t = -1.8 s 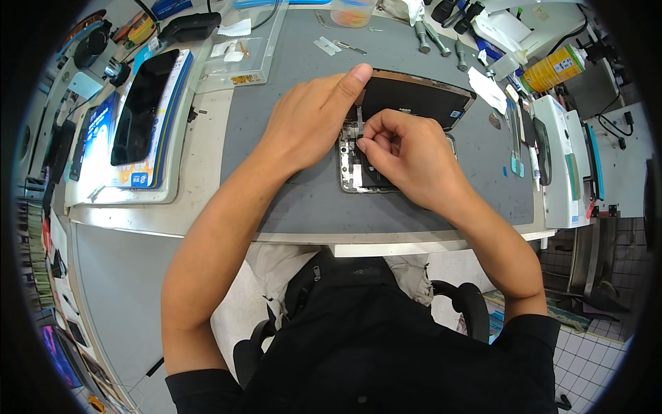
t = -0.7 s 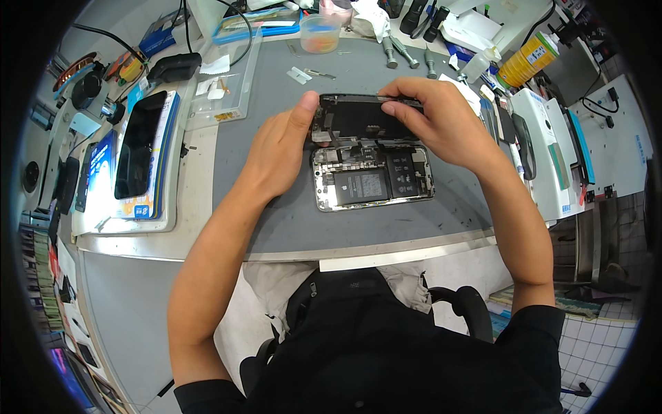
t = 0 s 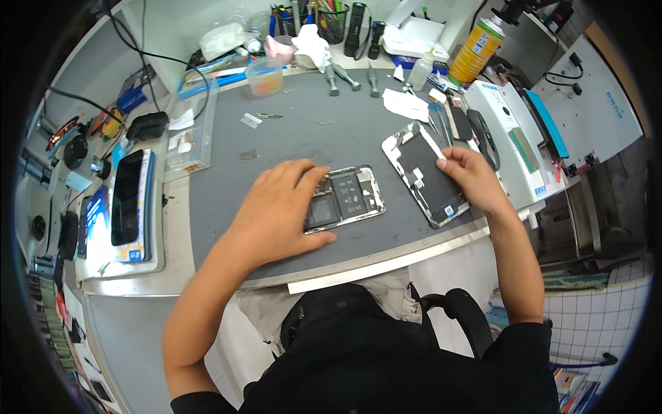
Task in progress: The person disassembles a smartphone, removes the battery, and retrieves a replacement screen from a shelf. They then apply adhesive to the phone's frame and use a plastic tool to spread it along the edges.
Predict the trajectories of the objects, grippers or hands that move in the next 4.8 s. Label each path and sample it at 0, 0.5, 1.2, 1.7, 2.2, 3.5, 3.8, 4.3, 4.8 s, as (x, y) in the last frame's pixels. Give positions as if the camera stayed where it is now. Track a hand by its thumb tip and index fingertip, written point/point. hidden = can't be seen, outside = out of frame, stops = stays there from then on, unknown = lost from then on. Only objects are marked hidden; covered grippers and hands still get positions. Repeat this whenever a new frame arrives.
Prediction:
black phone screen with flex cables and blue sticker: (426, 175) (413, 170) stops
black phone screen with silver backing patch: (126, 197) (126, 197) (133, 185) (127, 157) (278, 133) (326, 171) stops
opened smartphone body with battery: (337, 199) (335, 205) (314, 215) stops
left hand: (327, 231)/(322, 167) (330, 234)/(314, 177) (145, 210)/(128, 194) (101, 182)/(108, 162) (248, 136)/(249, 122) (293, 178)/(296, 161) stops
right hand: (437, 160)/(437, 164) (361, 137)/(358, 120) (255, 159)/(246, 147) (277, 140)/(281, 129) (350, 122)/(346, 110) (349, 197)/(331, 188) (353, 198)/(333, 189) stops

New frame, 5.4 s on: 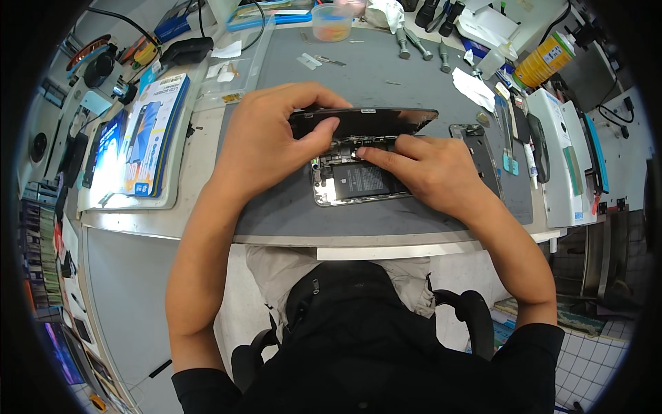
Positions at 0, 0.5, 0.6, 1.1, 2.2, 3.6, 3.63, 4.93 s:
black phone screen with silver backing patch: (364, 123) (366, 115) (362, 109) (369, 59) (412, 49) (471, 102) (472, 104) (488, 126)
blue and white screen box: (153, 136) (153, 136) (153, 136) (153, 136) (153, 136) (160, 104) (155, 96) (135, 126)
left hand: (323, 122)/(330, 107) (331, 113)/(336, 98) (327, 105)/(332, 91) (340, 73)/(332, 55) (379, 77)/(366, 54) (167, 149)/(145, 80) (163, 149)/(143, 71) (166, 152)/(90, 72)
right hand: (396, 167)/(365, 152) (413, 159)/(388, 142) (418, 159)/(401, 143) (401, 134)/(396, 109) (427, 92)/(434, 96) (476, 142)/(473, 116) (477, 146)/(474, 119) (492, 168)/(490, 143)

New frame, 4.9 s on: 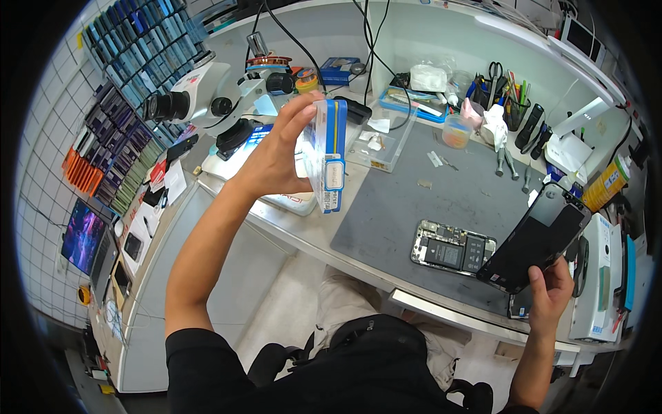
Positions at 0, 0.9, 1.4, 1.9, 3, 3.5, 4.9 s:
black phone screen with silver backing patch: (536, 238) (504, 235) (508, 238) (509, 243) (474, 228) (475, 220) (388, 213)
blue and white screen box: (329, 155) (325, 134) (331, 131) (364, 218) (373, 212) (371, 208) (310, 210)
left hand: (325, 178)/(319, 105) (316, 135)/(311, 126) (328, 133)/(317, 117) (354, 226)/(353, 213) (365, 241)/(369, 182) (365, 239)/(360, 166) (336, 245)/(256, 179)
right hand: (530, 269)/(535, 251) (502, 267)/(506, 253) (505, 267)/(508, 252) (507, 274)/(510, 262) (476, 256)/(475, 245) (479, 245)/(479, 242) (400, 217)/(396, 211)

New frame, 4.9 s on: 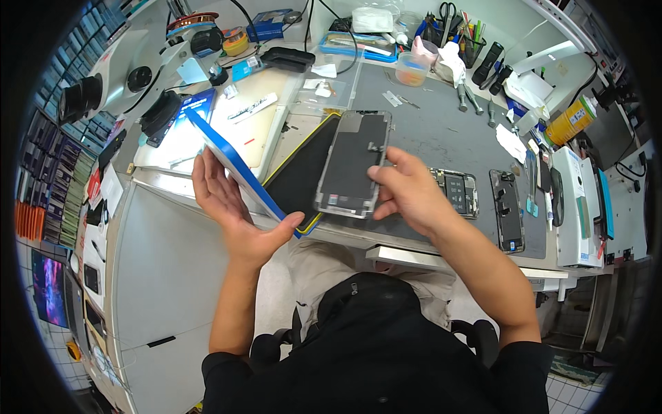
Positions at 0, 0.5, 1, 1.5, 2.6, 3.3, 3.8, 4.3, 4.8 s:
black phone screen with silver backing patch: (354, 164) (336, 163) (338, 160) (345, 161) hidden hidden hidden hidden hidden
blue and white screen box: (265, 178) (277, 165) (290, 156) (303, 149) (320, 166) (328, 161) (423, 213) (557, 183) hidden
left hand: (303, 213)/(192, 157) (316, 211)/(217, 141) unknown
right hand: (369, 165)/(361, 160) (330, 183)/(329, 180) (325, 195)/(330, 212) (376, 143)/(369, 140) (536, 198)/(530, 189) (500, 232)/(496, 224) (490, 286)/(517, 265) (550, 237)/(550, 214) unknown

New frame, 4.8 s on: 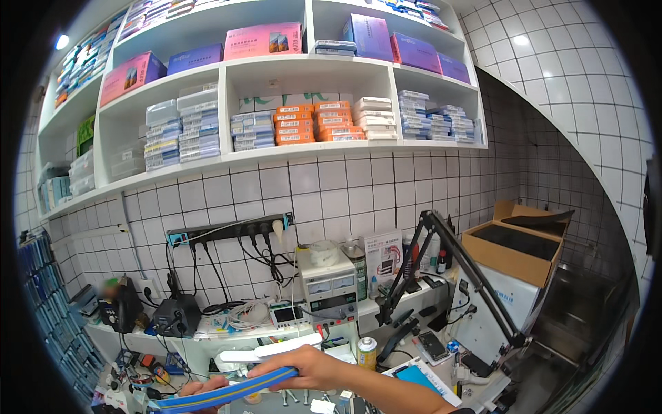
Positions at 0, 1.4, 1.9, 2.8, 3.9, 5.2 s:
blue and white screen box: (225, 392) (341, 15) (338, 22) (328, 37) (335, 38) hidden
left hand: outside/(206, 382) outside/(160, 392) (182, 412)/(167, 389) (183, 407)/(170, 383) (196, 394)/(187, 370) outside
right hand: (273, 391)/(249, 373) (364, 6)/outside (354, 13)/(348, 5) (341, 40)/(334, 33) (311, 143)/(299, 148) (263, 281)/(253, 276)

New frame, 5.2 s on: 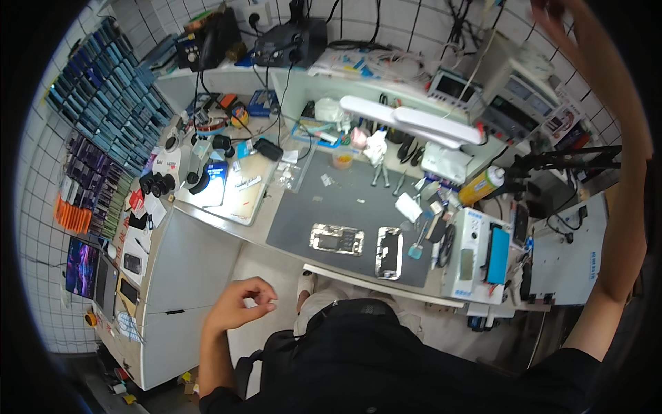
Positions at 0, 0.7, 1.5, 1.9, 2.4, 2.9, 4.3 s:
opened smartphone body with battery: (336, 239) (336, 239) (336, 239) (336, 239) (329, 236) (322, 244) (316, 238)
left hand: (268, 311)/(267, 302) (257, 369)/(253, 353) (276, 361)/(280, 349) (263, 338)/(269, 331) (255, 309)/(256, 301) (305, 257)/(305, 222) (306, 247)/(304, 220)
right hand: (520, 40)/(510, 24) (374, 342)/(373, 340) (364, 358)/(363, 355) (325, 337)/(325, 333) (334, 252)/(330, 245) (329, 254)/(315, 245) (320, 251)/(320, 247)

